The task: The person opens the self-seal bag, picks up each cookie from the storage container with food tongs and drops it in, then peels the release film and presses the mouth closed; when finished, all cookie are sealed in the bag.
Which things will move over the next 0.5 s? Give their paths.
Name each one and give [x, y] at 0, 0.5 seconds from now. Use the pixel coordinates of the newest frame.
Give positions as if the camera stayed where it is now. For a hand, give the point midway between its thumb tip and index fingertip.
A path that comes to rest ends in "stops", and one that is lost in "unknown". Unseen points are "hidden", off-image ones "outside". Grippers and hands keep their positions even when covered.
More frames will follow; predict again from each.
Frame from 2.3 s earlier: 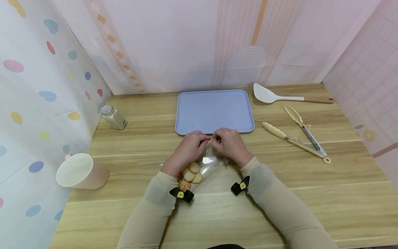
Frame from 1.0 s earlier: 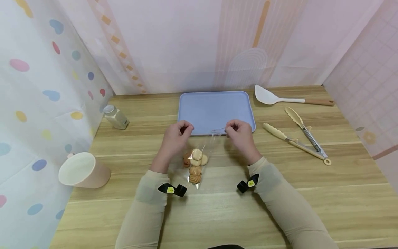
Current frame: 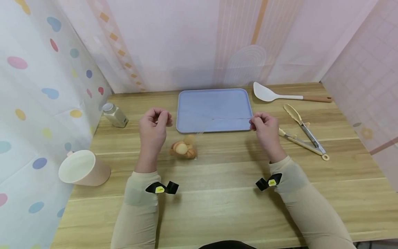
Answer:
right hand: [243, 119] [252, 121]

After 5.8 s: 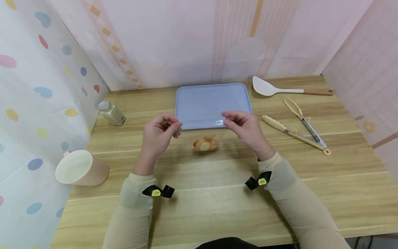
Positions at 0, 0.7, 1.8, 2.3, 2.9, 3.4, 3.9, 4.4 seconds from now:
clear self-seal bag of cookies: [204, 136] [207, 138] [208, 140] [208, 140] [207, 140] [207, 140] [205, 143] [206, 148]
left hand: [171, 123] [173, 121] [171, 131] [171, 132] [173, 125] [176, 124] [177, 127] [181, 133]
right hand: [215, 118] [217, 120] [219, 122] [219, 122] [216, 117] [215, 116] [183, 132] [187, 136]

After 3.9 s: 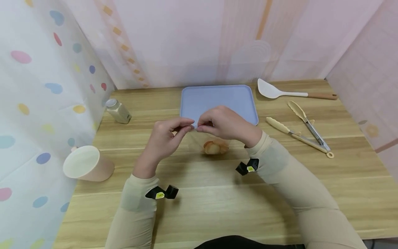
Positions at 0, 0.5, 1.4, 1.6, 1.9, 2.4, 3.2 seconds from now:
clear self-seal bag of cookies: [211, 142] [212, 147] [214, 150] [214, 150] [214, 150] [210, 139] [184, 148]
left hand: [184, 125] [188, 132] [187, 139] [185, 138] [183, 131] [182, 125] [167, 161]
right hand: [190, 131] [194, 135] [226, 140] [228, 140] [225, 130] [215, 131] [193, 148]

